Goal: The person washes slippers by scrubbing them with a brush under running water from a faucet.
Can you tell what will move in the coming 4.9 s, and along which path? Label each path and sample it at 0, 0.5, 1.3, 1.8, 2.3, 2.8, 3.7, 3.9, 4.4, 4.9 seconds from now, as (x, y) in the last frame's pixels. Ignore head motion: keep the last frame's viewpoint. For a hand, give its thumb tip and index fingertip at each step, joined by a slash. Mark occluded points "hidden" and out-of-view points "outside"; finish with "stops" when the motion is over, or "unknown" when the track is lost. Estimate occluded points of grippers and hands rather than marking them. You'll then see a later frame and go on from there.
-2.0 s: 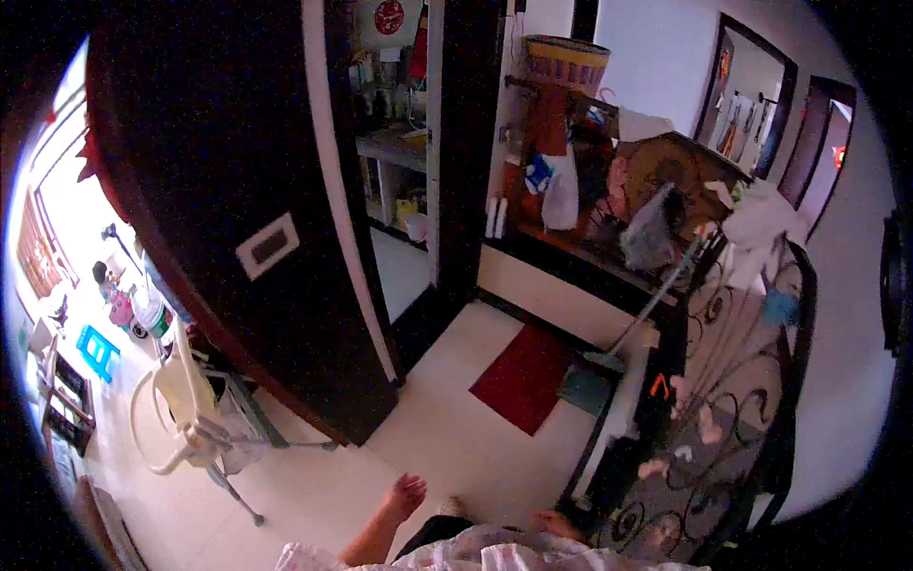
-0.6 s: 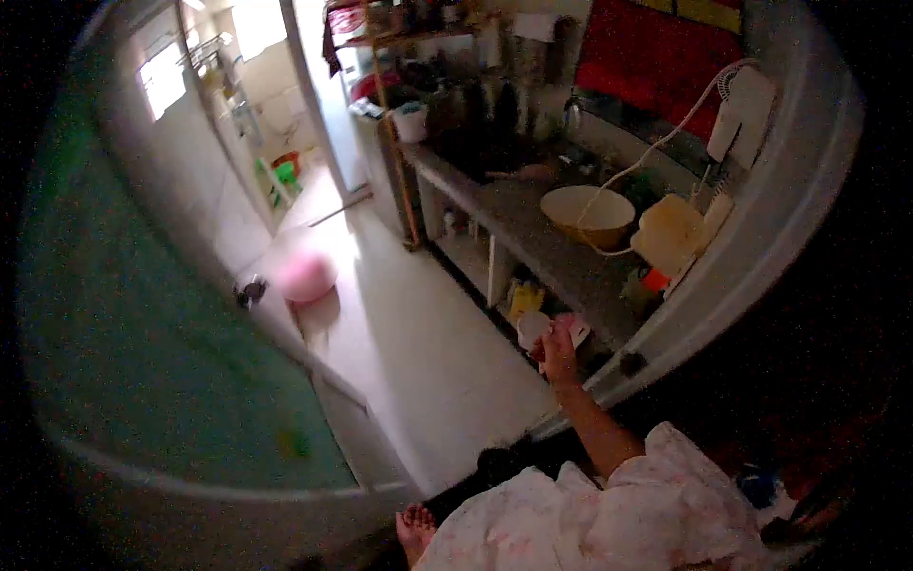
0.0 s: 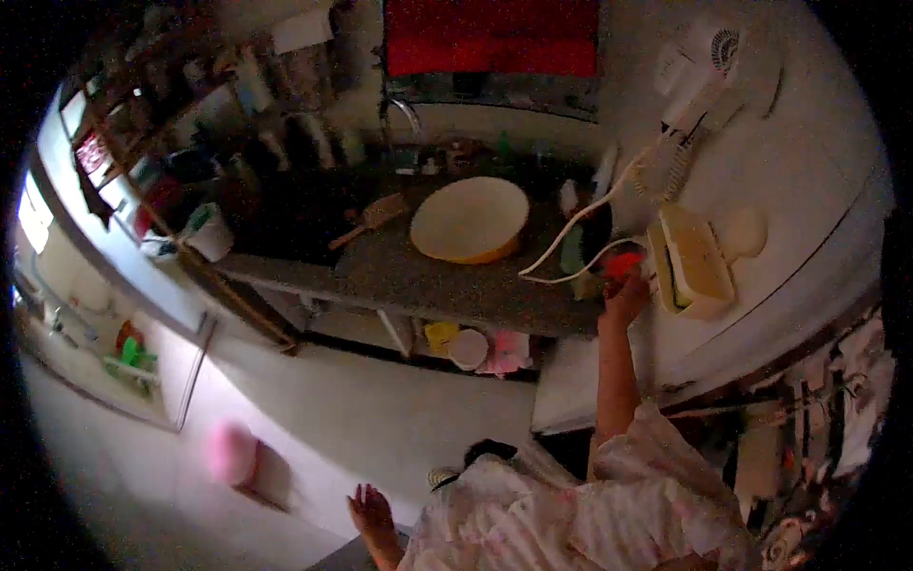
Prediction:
pink child's slipper: hidden hidden (371, 221) (371, 221) (371, 221) (371, 221) (371, 221) (371, 221) (359, 222) (353, 229)
pink vented hairbrush: (372, 218) (372, 218) (372, 218) (372, 218) (388, 220) (509, 247) (537, 282) (542, 289) stops
left hand: (347, 497)/(361, 484) (311, 438)/(326, 431) (269, 302)/(280, 305) (238, 280)/(246, 282) (249, 262)/(257, 261) (267, 246)/(276, 247) (243, 267)/(252, 267) (241, 266)/(249, 266) (285, 222)/(289, 220) (319, 227)/(317, 207)
right hand: (641, 271)/(629, 275) (660, 275)/(661, 278) (544, 324)/(536, 326) (395, 145)/(410, 138) (359, 230)/(367, 234) (458, 262)/(464, 260) (464, 260)/(476, 253) (367, 220)/(371, 212) (365, 225)/(369, 223) (353, 232)/(359, 235)

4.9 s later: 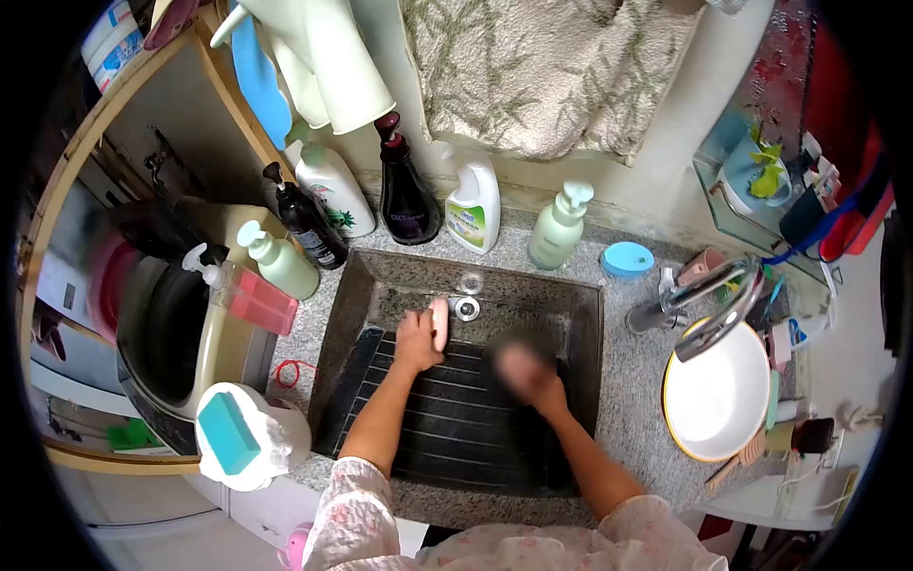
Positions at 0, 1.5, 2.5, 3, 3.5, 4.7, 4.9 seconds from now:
pink child's slipper: (438, 323) (461, 398) (468, 417) (468, 417) (468, 417) (563, 381) (590, 373)
pink child's slipper: (516, 365) (550, 404) (568, 386) (569, 381) (552, 382) (544, 416) (544, 416)
chrome gooseneck faucet: (716, 293) (716, 293) (675, 279) stops
left hand: (443, 354)/(428, 310) (477, 402)/(454, 377) (541, 367)/(583, 373) (547, 363)/(577, 364) (551, 377)/(561, 375) (559, 407)/(533, 367) (587, 403)/(559, 361)
right hand: (522, 375)/(534, 381) (537, 431)/(538, 417) (679, 295)/(678, 298) (679, 298)/(677, 303) (677, 301)/(680, 298) (680, 301)/(685, 290) (679, 302)/(686, 291)

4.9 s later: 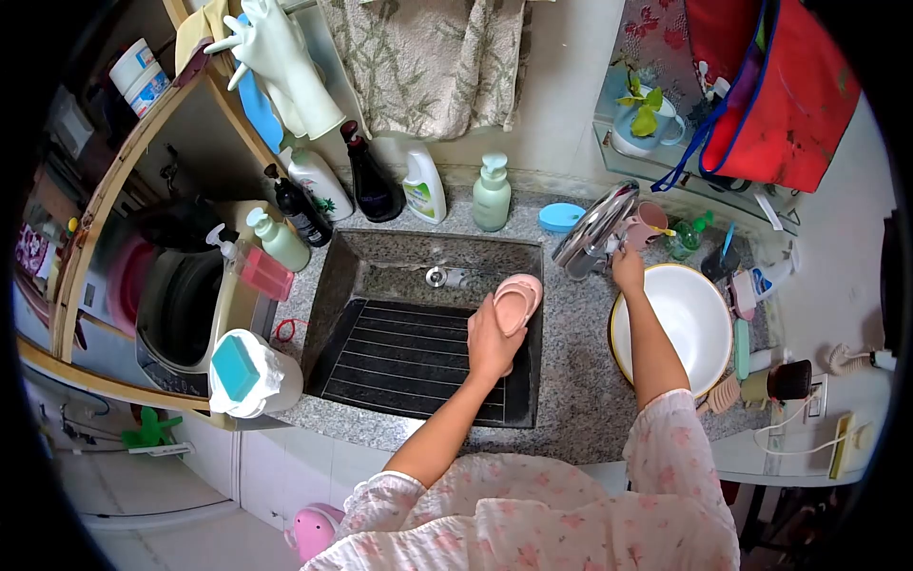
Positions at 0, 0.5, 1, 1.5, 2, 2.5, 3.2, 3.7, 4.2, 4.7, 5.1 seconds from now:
pink child's slipper: (516, 303) (513, 302) (495, 323) (449, 355) (446, 362) stops
brown-handled scrub brush: hidden hidden hidden hidden hidden (50, 281) (46, 284) (84, 298) (263, 318) (247, 377) hidden
left hand: (520, 332)/(490, 294) (520, 331)/(487, 296) (504, 346)/(472, 315) (467, 377)/(432, 351) (429, 386)/(415, 368) (346, 417)/(341, 393) (325, 428)/(326, 403) (355, 429)/(355, 407) (373, 425)/(365, 401) (346, 481)/(338, 454) (265, 492)/(247, 461)
right hand: (614, 250)/(622, 241) (616, 253)/(621, 249) (616, 248)/(621, 238) (615, 249)/(619, 242) (562, 321)/(564, 305) (176, 316)/(172, 297) (66, 260)/(60, 250) (142, 329)/(130, 297) (331, 361)/(324, 324) (338, 400)/(323, 372) (60, 232)/(59, 196)

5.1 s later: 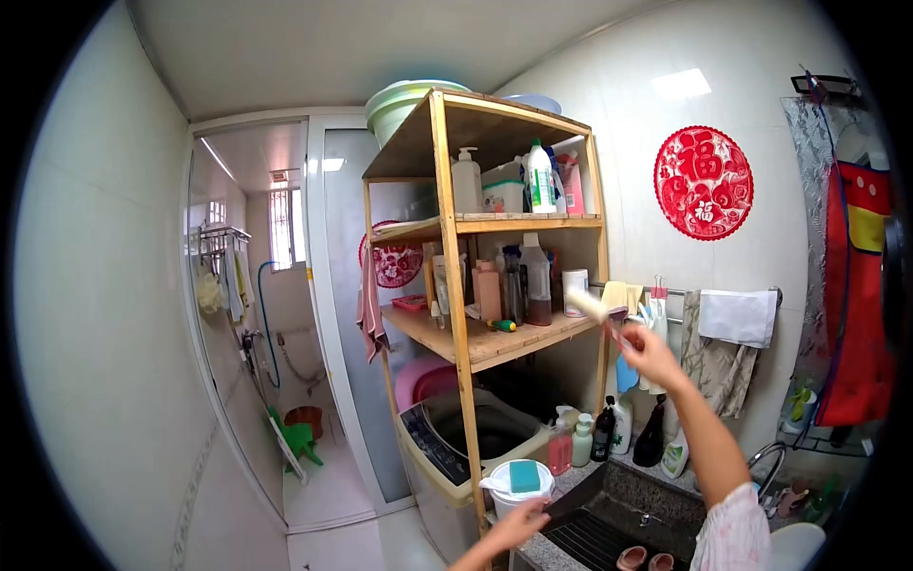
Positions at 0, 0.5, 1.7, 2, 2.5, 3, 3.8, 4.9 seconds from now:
brown-handled scrub brush: (599, 315) (524, 202) (469, 210) (434, 215) (486, 208) (670, 363) (646, 551) (645, 544)
left hand: (546, 515)/(548, 498) (407, 301)/(402, 281) (387, 215)/(391, 217) (386, 217)/(393, 221) (391, 233)/(405, 230) (476, 358)/(491, 345) (568, 532)/(574, 535) (600, 525)/(600, 532)
right hand: (623, 352)/(622, 341) (553, 210)/(545, 208) (495, 211)/(487, 209) (463, 217)/(454, 209) (528, 213)/(514, 202) (682, 408)/(678, 402) outside (635, 564)/(634, 568)

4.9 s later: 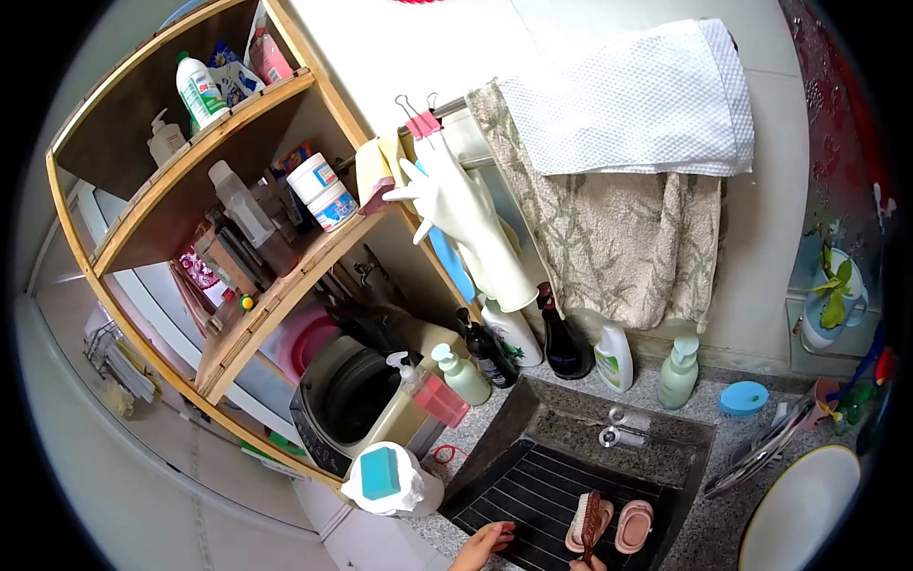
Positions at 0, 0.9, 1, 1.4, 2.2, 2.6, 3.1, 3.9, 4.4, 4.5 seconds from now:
pink child's slipper: (588, 525) (588, 525) (588, 525) (588, 525) (588, 525) (588, 525) (588, 525) (591, 521) (568, 486) (569, 487)
brown-handled scrub brush: (588, 527) (585, 487) (586, 472) (579, 407) (542, 353) (548, 350) (557, 374) (632, 528) (619, 520) (605, 523)
left hand: (497, 527)/(509, 525) (475, 514)/(488, 506) (479, 502)/(487, 490) (503, 388)/(512, 369) (527, 323)/(538, 316) (527, 325)/(537, 314) (528, 328)/(541, 305) (586, 526)/(582, 509) (575, 495)/(558, 478) (575, 490)/(569, 480)
right hand: (575, 561)/(573, 567) (575, 532)/(571, 515) (577, 515)/(576, 498) (574, 450)/(570, 439) (545, 383)/(535, 378) (552, 380)/(543, 376) (566, 412)/(553, 407) (633, 569)/(632, 556) (615, 564)/(615, 548) (602, 567)/(606, 549)

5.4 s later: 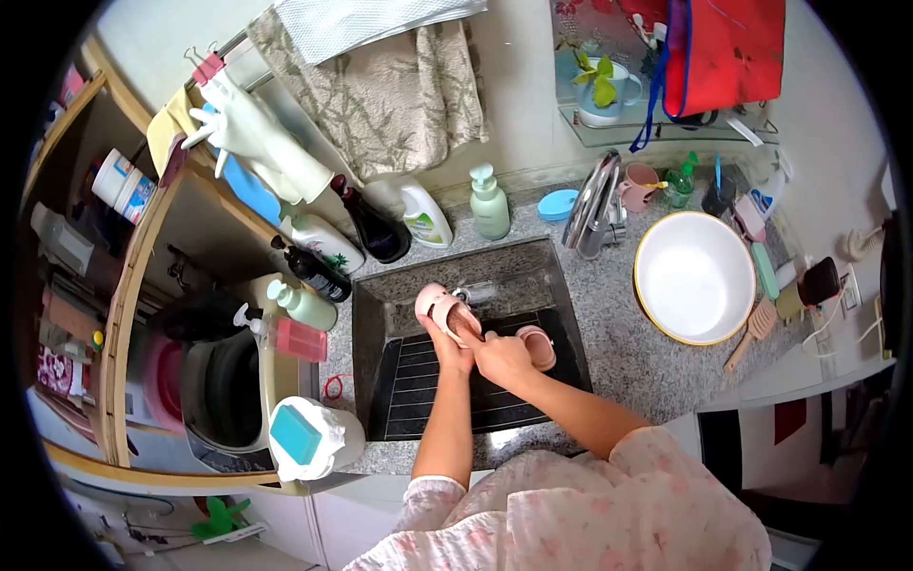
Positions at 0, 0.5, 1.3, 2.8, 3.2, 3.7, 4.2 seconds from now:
pink child's slipper: (445, 314) (450, 316) (428, 320) (418, 318) (433, 311) (427, 300) (429, 296)
brown-handled scrub brush: (468, 331) (472, 328) (450, 341) (438, 338) (448, 327) (451, 339) (461, 341)
left hand: (407, 318)/(439, 299) (418, 318)/(448, 303) (402, 328)/(444, 309) (393, 320)/(436, 311) (400, 316)/(446, 309) (399, 301)/(437, 296) (405, 296)/(441, 293)
right hand: (485, 353)/(465, 330) (494, 349)/(474, 329) (478, 369)/(459, 347) (461, 370)/(448, 349) (461, 355)/(447, 332) (476, 375)/(462, 350) (487, 367)/(468, 344)

